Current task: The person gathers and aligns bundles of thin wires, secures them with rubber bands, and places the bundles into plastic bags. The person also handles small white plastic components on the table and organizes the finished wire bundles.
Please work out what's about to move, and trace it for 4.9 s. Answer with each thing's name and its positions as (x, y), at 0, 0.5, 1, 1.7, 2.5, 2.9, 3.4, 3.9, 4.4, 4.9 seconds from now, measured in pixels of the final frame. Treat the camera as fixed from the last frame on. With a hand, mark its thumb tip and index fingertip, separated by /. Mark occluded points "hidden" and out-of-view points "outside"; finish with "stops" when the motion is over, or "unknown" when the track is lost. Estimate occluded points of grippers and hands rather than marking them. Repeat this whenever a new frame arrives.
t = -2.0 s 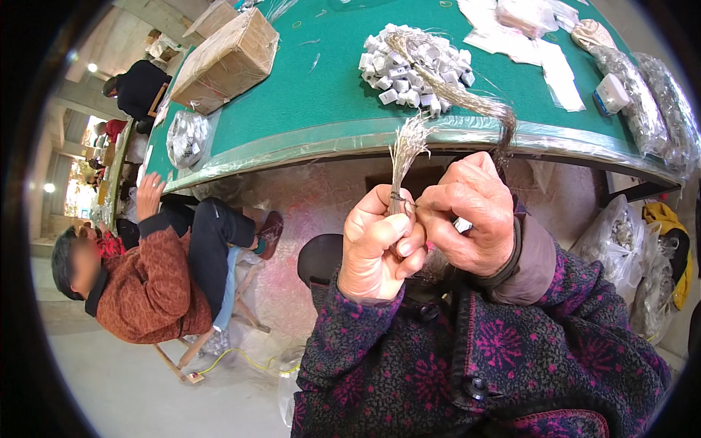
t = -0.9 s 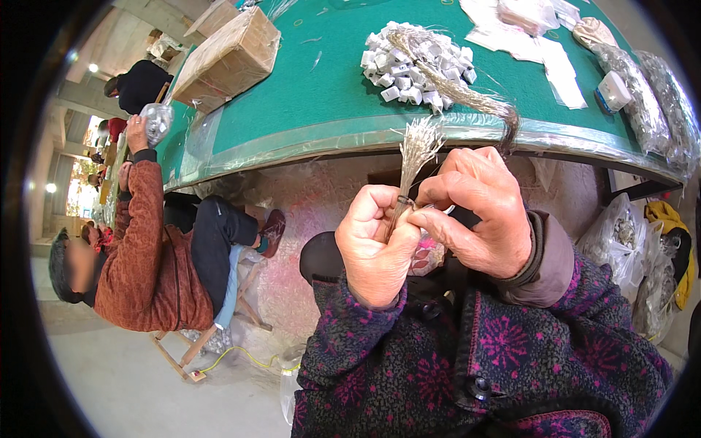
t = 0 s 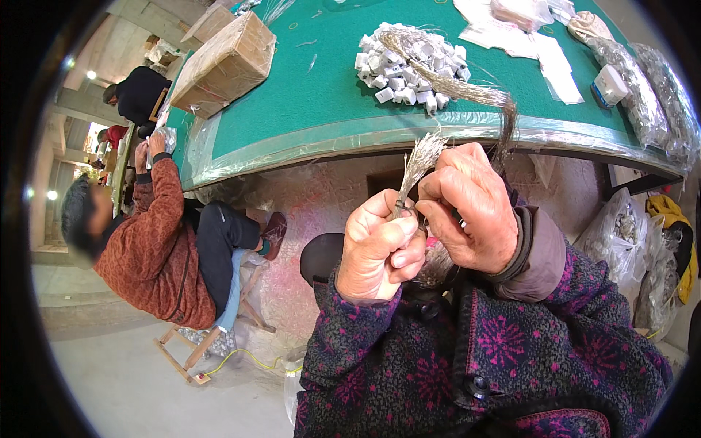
thin black twist tie: (402, 205) (399, 205) (404, 211) (399, 206) (408, 201) (413, 201) (412, 200) (411, 203) (423, 214) (411, 196)
left hand: (410, 218)/(404, 215) (409, 217)/(401, 214) (409, 225)/(402, 219) (404, 213)/(397, 213) (412, 211)/(409, 197) (419, 211)/(409, 197) (419, 211)/(405, 196) (414, 211)/(409, 202) (429, 226)/(424, 219) (408, 216)/(416, 190)
right hand: (426, 210)/(431, 201) (427, 208)/(430, 201) (429, 212)/(431, 205) (431, 227)/(424, 216) (435, 210)/(435, 200) (435, 206)/(439, 188) (435, 199)/(434, 184) (437, 202)/(438, 201) (443, 199)/(445, 202) (437, 190)/(438, 200)

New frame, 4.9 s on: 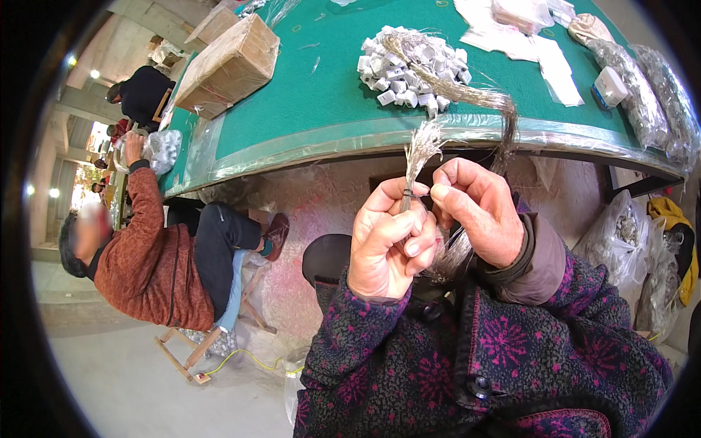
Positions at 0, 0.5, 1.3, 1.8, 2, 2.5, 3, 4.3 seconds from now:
silver wire bundle with white plastic connectors: (509, 125) (503, 124) (485, 119) (498, 98) (494, 106) (466, 114) (499, 117) (505, 117)
thin black twist tie: (410, 194) (407, 195) (418, 191) (420, 198) (431, 196) (414, 194) (408, 179) (420, 196)
left hand: (406, 213)/(415, 187) (412, 211)/(405, 193) (430, 204)/(417, 195) (417, 213)/(415, 215) (424, 209)/(434, 208) (390, 218)/(418, 214) (408, 218)/(428, 204) (351, 200)/(375, 184)
right hand: (435, 187)/(437, 198) (426, 197)/(426, 210) (429, 197)/(428, 199) (435, 184)/(435, 186) (444, 177)/(445, 180) (431, 188)/(428, 188) (428, 180)/(416, 180) (451, 203)/(453, 205)

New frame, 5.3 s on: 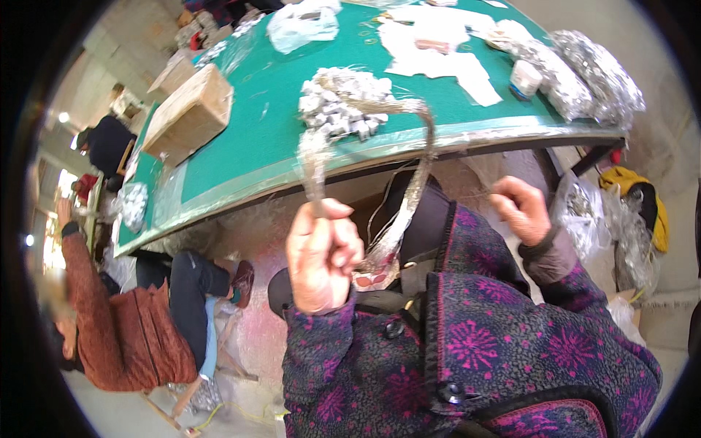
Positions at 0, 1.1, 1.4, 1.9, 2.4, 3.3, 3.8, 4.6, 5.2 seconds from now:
silver wire bundle with white plastic connectors: (425, 153) (418, 145) (409, 164) (398, 176) (398, 199) (532, 149) (480, 25) (477, 72) (541, 102)
left hand: (316, 219)/(339, 210) (288, 206)/(310, 196) (224, 221)/(229, 191) (240, 193)/(258, 161) (200, 249)/(216, 211) (410, 98)/(409, 76) (385, 60)/(375, 41) (419, 111)/(403, 105) (443, 80)/(430, 57)
right hand: (493, 200)/(494, 202) (391, 288)/(361, 214) (369, 279)/(356, 270) (383, 256)/(380, 265) (345, 258)/(354, 263) unknown

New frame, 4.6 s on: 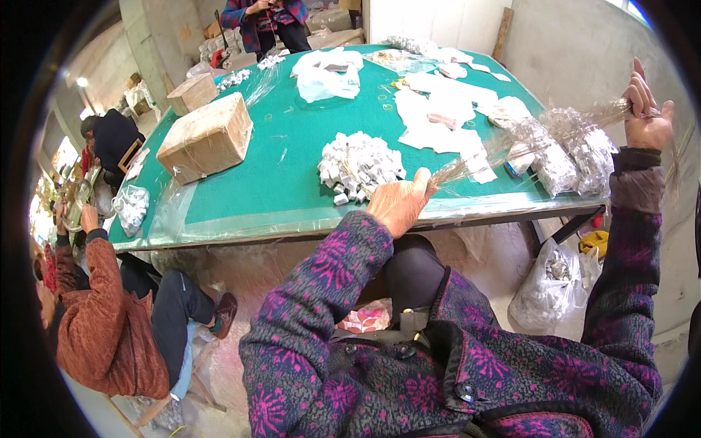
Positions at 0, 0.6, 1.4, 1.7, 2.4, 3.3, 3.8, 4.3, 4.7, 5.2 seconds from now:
silver wire bundle with white plastic connectors: (482, 159) (531, 193) (591, 235) (574, 247) (553, 281) (458, 310) (446, 285) (442, 284) (436, 285) (412, 296)
left hand: (428, 187)/(414, 179) (453, 163)/(447, 142) (526, 190)/(527, 183) (518, 237)/(511, 203) (534, 290)/(528, 276) (505, 235)/(498, 190) (446, 255)/(432, 193) (427, 303)/(405, 289) (413, 310)/(403, 284) (412, 299)/(404, 272)

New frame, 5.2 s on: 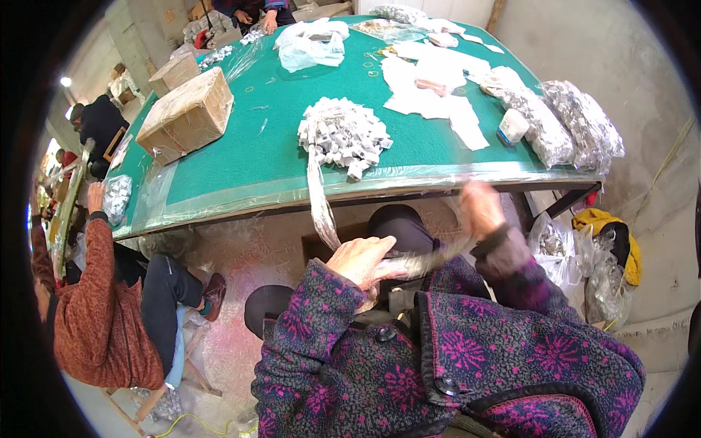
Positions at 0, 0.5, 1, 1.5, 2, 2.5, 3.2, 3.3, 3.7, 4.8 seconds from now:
silver wire bundle with white plastic connectors: (400, 267) (331, 239) (305, 225) (299, 223) (368, 258) (411, 222) (345, 183) (321, 202) (341, 262) (319, 267)
left hand: (400, 271)/(391, 242) (424, 198)/(422, 187) (336, 200)/(367, 211) (324, 225)/(359, 244) (204, 148)/(220, 171) (258, 174)/(267, 174) (379, 231)/(388, 205) (344, 233)/(367, 221) (286, 238)/(317, 225) (265, 233)/(267, 206)
right hand: (480, 180)/(473, 191) (422, 231)/(419, 215) (415, 264)/(387, 273) (399, 274)/(389, 293) (435, 250)/(427, 254) (476, 189)/(474, 188) (409, 248)/(406, 242) (397, 266)/(390, 260) (384, 283)/(385, 287) (361, 276)/(366, 297)

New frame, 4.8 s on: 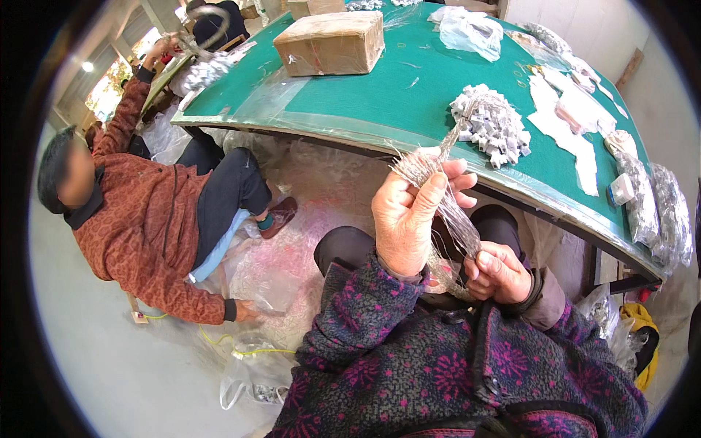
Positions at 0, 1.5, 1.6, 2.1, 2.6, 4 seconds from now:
silver wire bundle with white plastic connectors: (460, 228) (452, 233) (455, 234) (454, 226) (461, 217) (466, 201)
left hand: (436, 173)/(439, 151) (438, 180)/(448, 176) (439, 179)/(448, 172) (379, 141)/(405, 132) (433, 206)/(432, 186) (462, 213)/(463, 198)
right hand: (485, 254)/(475, 276) (481, 262)/(469, 285) (482, 262)/(472, 287) (488, 259)/(478, 284) (487, 256)/(475, 279) (478, 245)/(457, 241)

